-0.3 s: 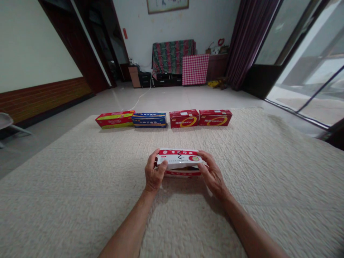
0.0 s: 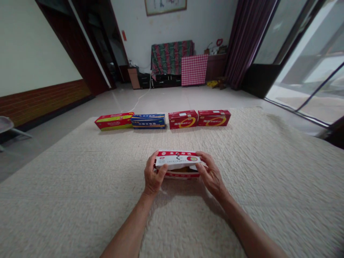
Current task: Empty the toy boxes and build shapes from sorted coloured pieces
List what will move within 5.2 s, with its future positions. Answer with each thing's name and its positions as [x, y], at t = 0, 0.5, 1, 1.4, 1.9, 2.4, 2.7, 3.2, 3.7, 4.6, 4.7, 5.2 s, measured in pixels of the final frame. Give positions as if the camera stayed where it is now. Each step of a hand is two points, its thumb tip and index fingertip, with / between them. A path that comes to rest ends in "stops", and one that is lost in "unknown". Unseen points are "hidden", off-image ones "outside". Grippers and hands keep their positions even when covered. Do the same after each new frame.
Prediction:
white and red cardboard box: [178, 164] [177, 164] [179, 166] [179, 166] [180, 165] [182, 162] [179, 164] [178, 163] [183, 163] [172, 158] [163, 152] [142, 142]
bunch of yellow building pieces: hidden hidden hidden hidden [179, 164] [179, 164] [179, 164] [179, 164] [179, 164] [171, 161] [163, 157] [142, 147]
left hand: [165, 164]/[158, 152] [167, 163]/[161, 152] [168, 164]/[161, 151] [168, 165]/[162, 151] [168, 165]/[160, 151] [165, 162]/[160, 150] [155, 159]/[153, 149] [158, 160]/[157, 152] [156, 160]/[157, 157] [153, 151]/[152, 138] [146, 149]/[147, 138] [125, 144]/[128, 136]
right hand: [197, 163]/[195, 155] [196, 166]/[193, 158] [198, 167]/[194, 160] [199, 164]/[195, 158] [200, 153]/[197, 151] [197, 145]/[202, 136] [195, 162]/[197, 147] [192, 161]/[195, 146] [212, 153]/[212, 148] [189, 151]/[184, 144] [182, 148]/[176, 141] [161, 149]/[156, 137]

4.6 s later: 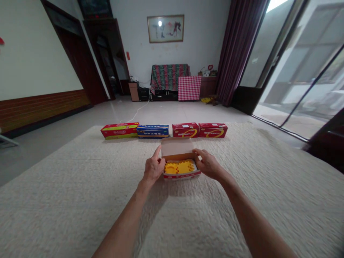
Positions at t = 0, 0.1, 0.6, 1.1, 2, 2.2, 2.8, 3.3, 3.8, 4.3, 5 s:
white and red cardboard box: [180, 165] [172, 160] [152, 150] [151, 151] [149, 150] [149, 149] stops
bunch of yellow building pieces: [179, 168] [172, 164] [151, 154] [150, 156] [147, 159] [146, 161] [144, 159] [143, 158] [143, 160] [146, 168] [142, 173]
left hand: [162, 158]/[161, 146] [155, 156]/[156, 146] [136, 151]/[138, 144] [136, 159]/[138, 145] [134, 159]/[133, 145] [133, 158]/[133, 145] [130, 157]/[129, 145] [130, 156]/[127, 145] [131, 157]/[130, 145] [133, 155]/[134, 143] [132, 156]/[131, 145]
right hand: [196, 158]/[191, 152] [190, 156]/[184, 149] [169, 156]/[165, 145] [169, 158]/[166, 147] [165, 158]/[163, 150] [165, 157]/[163, 150] [165, 157]/[162, 149] [165, 156]/[161, 149] [166, 157]/[163, 149] [164, 156]/[162, 147] [165, 158]/[163, 150]

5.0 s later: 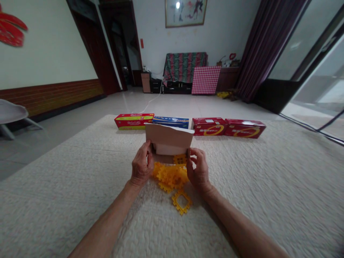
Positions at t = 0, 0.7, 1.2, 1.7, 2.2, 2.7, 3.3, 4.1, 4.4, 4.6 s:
white and red cardboard box: [169, 145] [168, 144] [163, 138] [162, 138] [172, 143] [172, 142] [171, 141] [171, 171] [164, 206] [161, 220]
left hand: [150, 153]/[150, 140] [153, 144]/[147, 136] [149, 136]/[138, 130] [150, 136]/[136, 129] [152, 143]/[154, 135] [153, 147]/[157, 137] [151, 145]/[154, 137] [140, 166]/[147, 154] [128, 197]/[138, 179] [126, 208]/[135, 188]
right hand: [190, 159]/[189, 150] [186, 163]/[183, 152] [184, 160]/[182, 151] [184, 159]/[182, 151] [190, 158]/[188, 145] [188, 162]/[182, 153] [182, 164]/[179, 155] [207, 175]/[203, 165] [202, 216]/[196, 202] [196, 228]/[191, 209]

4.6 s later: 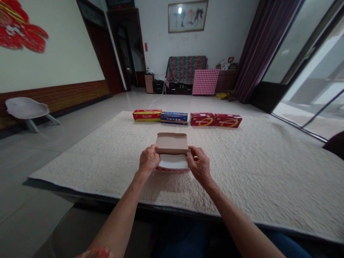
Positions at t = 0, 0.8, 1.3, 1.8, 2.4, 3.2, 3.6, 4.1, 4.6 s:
white and red cardboard box: [173, 156] [173, 148] stops
left hand: [154, 154]/[157, 147] [159, 143]/[161, 140] [151, 143]/[152, 140] [150, 138]/[152, 137] [160, 141]/[156, 135] [160, 142]/[159, 137] [157, 140]/[158, 138] [162, 139]/[163, 139] [162, 135]/[165, 140]
right hand: [189, 153]/[187, 148] [187, 146]/[186, 140] [187, 146]/[183, 144] [186, 147]/[181, 146] [185, 148]/[186, 140] [185, 148]/[188, 138] [183, 149]/[188, 136] [182, 151]/[185, 140] [183, 151]/[184, 140]

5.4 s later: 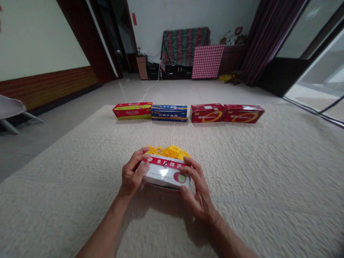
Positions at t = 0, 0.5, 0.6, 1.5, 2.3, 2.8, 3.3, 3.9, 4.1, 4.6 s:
white and red cardboard box: [166, 173] [165, 172] [164, 173] [165, 176] [254, 148] [295, 132] [300, 129] [307, 134] stops
red box with yellow swoosh: [243, 114] [243, 114] [243, 114] [243, 114] [243, 114] [243, 114] [243, 114] [243, 114] [241, 114] [244, 128]
left hand: [148, 163]/[150, 159] [148, 167]/[151, 160] [148, 167]/[152, 160] [143, 176]/[144, 167] [169, 133]/[169, 132] [157, 130]/[158, 129] [155, 133]/[155, 130] [197, 128]/[201, 128] [222, 125]/[229, 121] [227, 130]/[235, 125]
right hand: [183, 186]/[180, 170] [183, 184]/[182, 164] [182, 184]/[181, 166] [178, 191]/[177, 173] [278, 160]/[273, 145] [308, 142]/[317, 135] [299, 129]/[303, 122] [250, 116]/[247, 112] [250, 116]/[247, 114] [254, 132]/[250, 132]

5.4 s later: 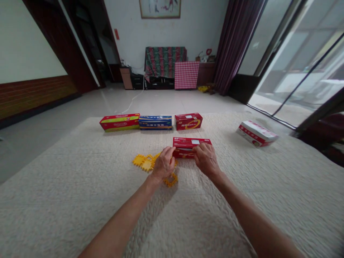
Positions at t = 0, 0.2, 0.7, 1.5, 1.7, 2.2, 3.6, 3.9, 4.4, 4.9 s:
bunch of yellow building pieces: [149, 163] [150, 163] [143, 156] [120, 158] [113, 163] stops
red box with yellow swoosh: [191, 148] [191, 149] [188, 146] [172, 150] [167, 153] [165, 155] [165, 154] [164, 154] [165, 157] [166, 157]
left hand: [172, 157]/[177, 147] [181, 176]/[180, 162] [162, 163]/[163, 160] [144, 155]/[146, 152] [135, 158]/[138, 156] [152, 152]/[151, 143] [153, 155]/[150, 141] [152, 155]/[150, 142] [152, 157]/[149, 143] [151, 152]/[148, 143]
right hand: [195, 153]/[193, 153] [195, 152]/[193, 152] [193, 150]/[190, 150] [177, 154]/[176, 155] [171, 158]/[170, 160] [181, 151]/[180, 147] [179, 150]/[178, 149] [179, 147]/[176, 147] [180, 145]/[180, 146] [181, 142]/[180, 145]

